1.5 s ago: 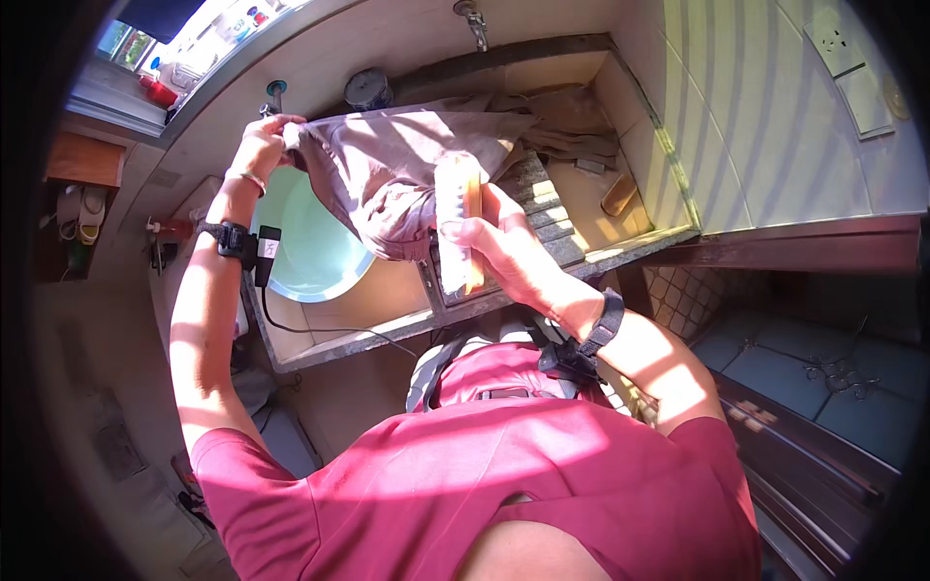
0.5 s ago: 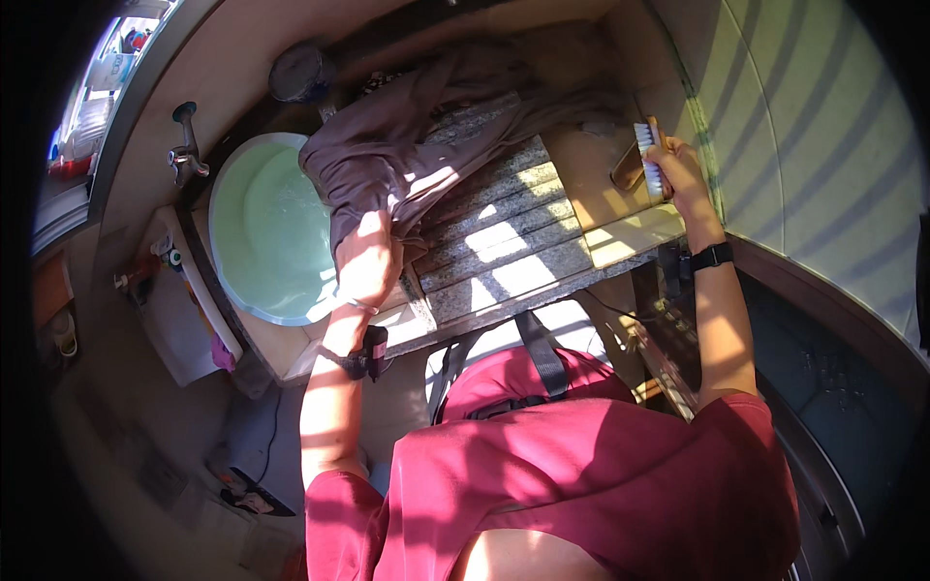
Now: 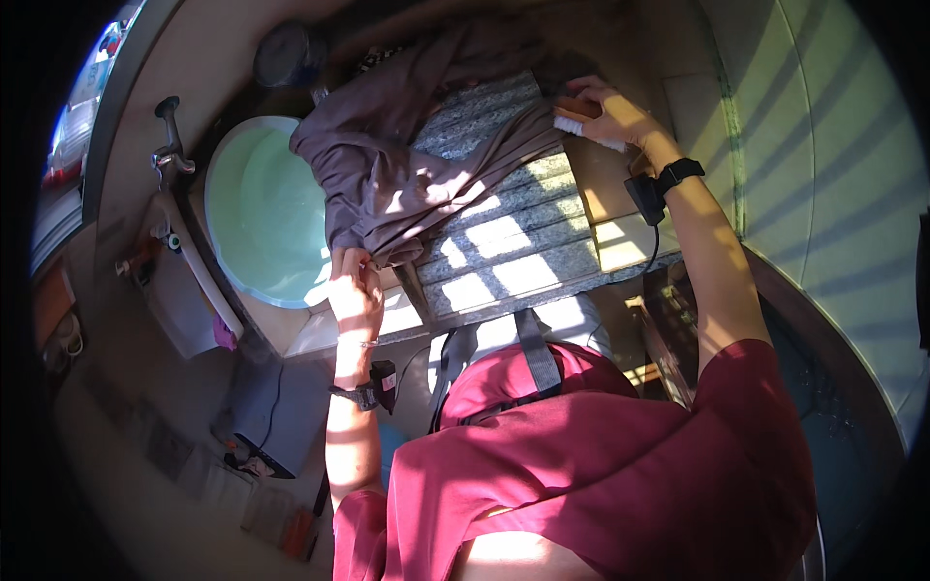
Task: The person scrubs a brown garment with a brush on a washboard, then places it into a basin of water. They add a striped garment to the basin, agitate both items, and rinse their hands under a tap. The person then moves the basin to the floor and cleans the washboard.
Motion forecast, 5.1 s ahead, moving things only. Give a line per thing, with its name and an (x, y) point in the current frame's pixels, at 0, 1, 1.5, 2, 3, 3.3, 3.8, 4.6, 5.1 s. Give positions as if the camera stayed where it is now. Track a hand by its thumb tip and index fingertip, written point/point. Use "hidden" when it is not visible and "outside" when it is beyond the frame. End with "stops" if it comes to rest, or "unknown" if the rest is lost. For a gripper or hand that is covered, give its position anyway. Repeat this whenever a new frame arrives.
brown garment: (392, 160) (376, 158) (409, 158) (407, 200) (406, 206) (409, 209) (412, 207) (404, 207) (405, 197)
wooden scrub brush with white bristles: (586, 122) (647, 65) (741, 61) (532, 186) (463, 253) (587, 154) (597, 168) (528, 140) (599, 111)
left hand: (363, 268)/(363, 259) (364, 234)/(351, 213) (462, 201)/(452, 184) (450, 312)/(457, 296) (448, 312)/(451, 300) (446, 314)/(451, 301) (445, 313)/(453, 300) (445, 319)/(452, 305) (451, 319)/(454, 305)
right hand: (578, 119)/(576, 101) (643, 61)/(639, 28) (729, 58)/(733, 23) (540, 210)/(537, 160) (471, 254)/(463, 206) (554, 169)/(584, 141) (565, 178)/(595, 140) (519, 159)/(530, 115) (575, 122)/(582, 79)

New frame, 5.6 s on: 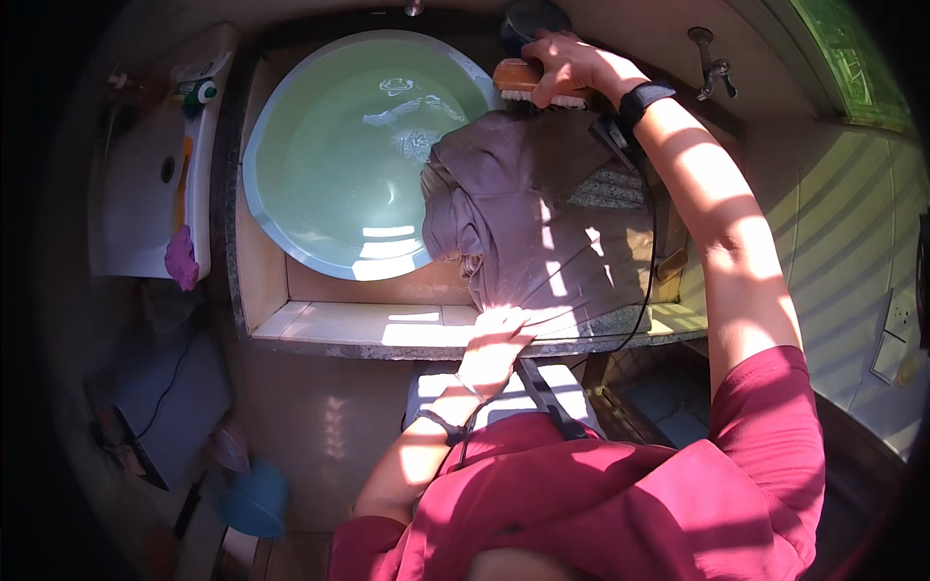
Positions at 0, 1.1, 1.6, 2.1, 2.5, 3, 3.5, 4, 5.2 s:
brown garment: (523, 211) (520, 221) (503, 230) (510, 232) (506, 230) (510, 229) (499, 228) (493, 229) (483, 228)
wooden scrub brush with white bristles: (538, 84) (556, 288) (584, 249) (633, 216) (635, 226) (645, 257) (600, 260) (537, 283) (594, 235)
left hand: (522, 345)/(531, 333) (521, 336)/(522, 332) (443, 355)/(442, 354) (456, 353)/(451, 352) (453, 352)/(452, 351) (446, 353)/(445, 349) (440, 355)/(442, 352) (437, 355)/(439, 352) (429, 355)/(430, 350)
right hand: (549, 102)/(532, 55) (556, 289)/(571, 247) (579, 264)/(594, 227) (602, 224)/(610, 202) (614, 231)/(633, 209) (617, 265)/(637, 242) (576, 279)/(595, 246) (545, 298)/(557, 256) (582, 246)/(597, 214)

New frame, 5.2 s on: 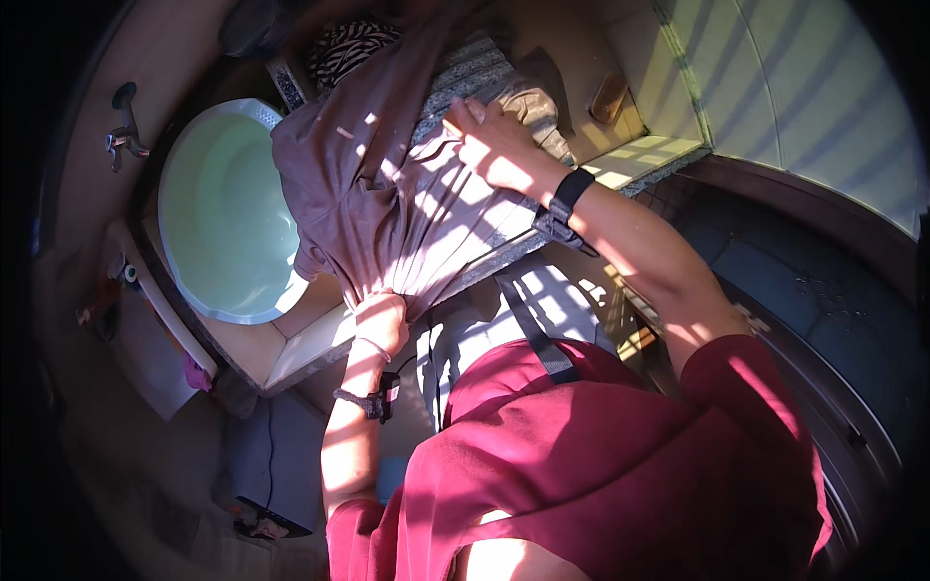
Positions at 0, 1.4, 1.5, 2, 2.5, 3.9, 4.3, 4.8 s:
brown garment: (378, 186) (375, 180) (372, 182) (366, 185) (361, 188) (372, 184) (358, 189) (362, 198)
wooden scrub brush with white bristles: (465, 128) (463, 164) (477, 176) (437, 204) (452, 152) (506, 102) (519, 196) (556, 95)
left hand: (396, 324)/(393, 321) (448, 261)/(442, 241) (424, 297)/(426, 273) (411, 312)/(419, 295) (426, 307)/(432, 291) (424, 311)/(425, 299) (422, 267)/(419, 243) (455, 228)/(455, 224)
right hand: (459, 147)/(454, 107) (469, 195)/(472, 168) (479, 191)/(478, 162) (448, 213)/(426, 184) (469, 171)/(454, 135) (500, 127)/(483, 84) (536, 183)/(513, 180) (559, 109)/(544, 52)

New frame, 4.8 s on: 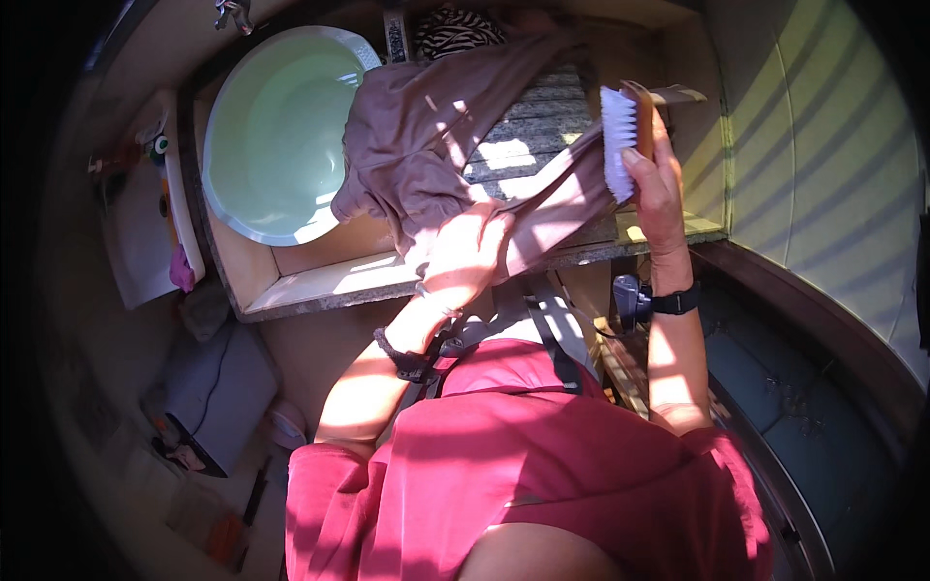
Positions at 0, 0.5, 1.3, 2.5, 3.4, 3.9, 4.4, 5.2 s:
brown garment: (433, 163) (444, 173) (442, 175) (432, 161) (457, 174) (451, 174) (449, 176) (483, 167)
wooden scrub brush with white bristles: (626, 141) (601, 128) (585, 151) (664, 158) (629, 147) (596, 98) (588, 67) (638, 139)
left hand: (503, 220)/(500, 219) (451, 268)/(429, 254) (417, 281)/(398, 264) (506, 204)/(513, 177) (438, 237)/(428, 225) (447, 283)/(452, 280) (459, 270)/(450, 266) (487, 239)/(487, 228)
right hand: (626, 153)/(629, 104) (583, 132)/(589, 101) (575, 177)/(577, 145) (699, 172)/(657, 144) (607, 163)/(613, 129) (566, 110)/(566, 75) (588, 69)/(589, 57) (624, 132)/(638, 118)

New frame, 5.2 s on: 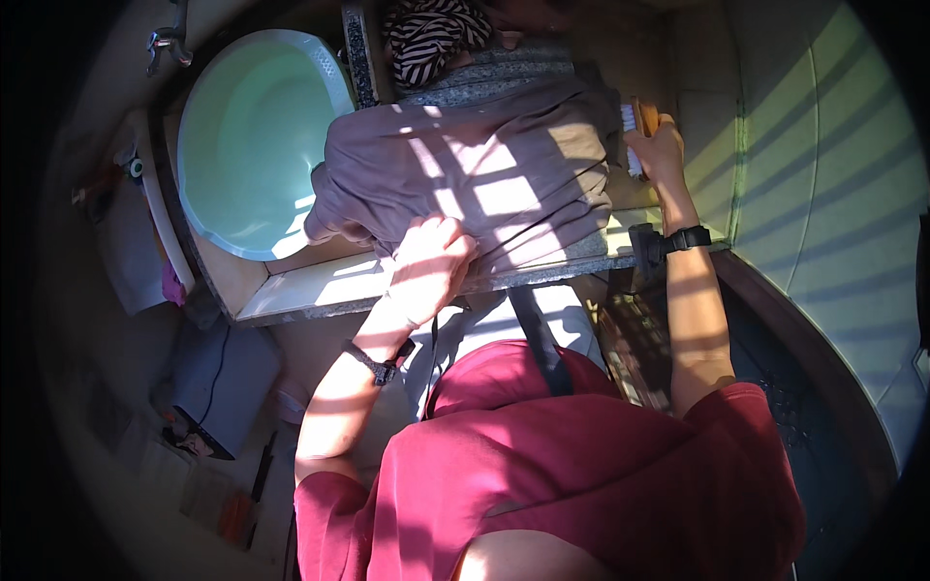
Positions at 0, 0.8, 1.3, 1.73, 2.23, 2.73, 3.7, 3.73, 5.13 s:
wooden scrub brush with white bristles: (639, 137) (454, 165) (508, 98) (456, 142) (436, 171) (439, 170) (468, 120) (495, 91) (529, 73)
left hand: (463, 256)/(462, 245) (453, 255)/(410, 187) (486, 254)/(478, 199) (469, 273)/(455, 224) (457, 267)/(419, 218) stops
right hand: (623, 128)/(641, 112) (458, 173)/(455, 115) (513, 120)/(507, 81) (462, 177)/(457, 127) (440, 203)/(429, 151) (446, 184)/(420, 137) (479, 135)/(470, 87) (491, 110)/(489, 62) (516, 90)/(527, 48)

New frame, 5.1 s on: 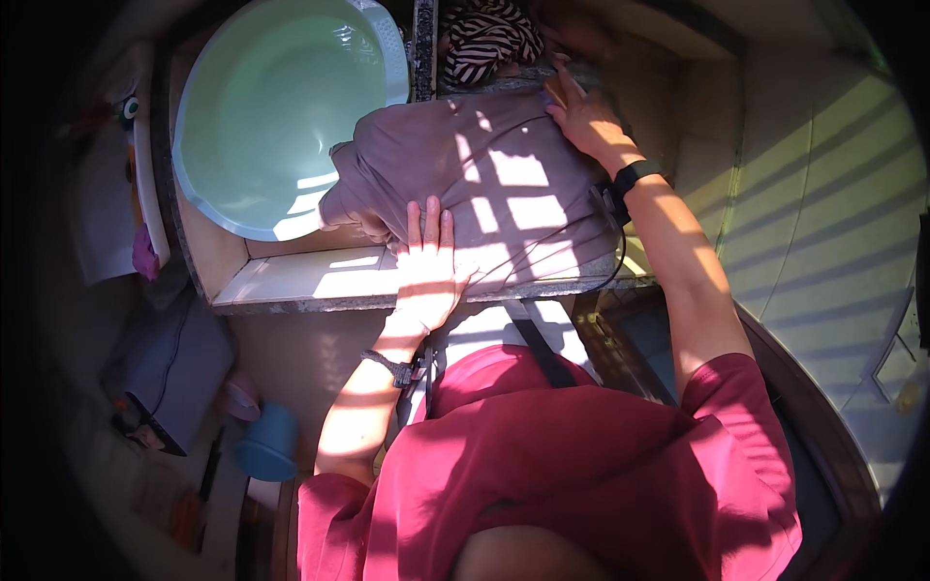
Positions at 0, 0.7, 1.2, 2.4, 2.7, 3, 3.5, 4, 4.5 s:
wooden scrub brush with white bristles: (561, 96) (576, 32) outside (626, 143) (515, 127) (470, 218) (459, 236) (495, 204) (568, 180)
left hand: (474, 271)/(444, 216) (482, 269)/(452, 217) (478, 262)/(453, 218) (468, 201)/(466, 185) (462, 198)/(460, 189) (443, 308)/(440, 304) (446, 305)/(443, 306) stops
right hand: (547, 110)/(563, 73) (570, 58)/(595, 27) (452, 11)/outside (617, 141)/(627, 136) (503, 141)/(531, 93) (469, 247)/(458, 204) (480, 244)/(477, 208) (496, 227)/(486, 195) (552, 200)/(568, 155)

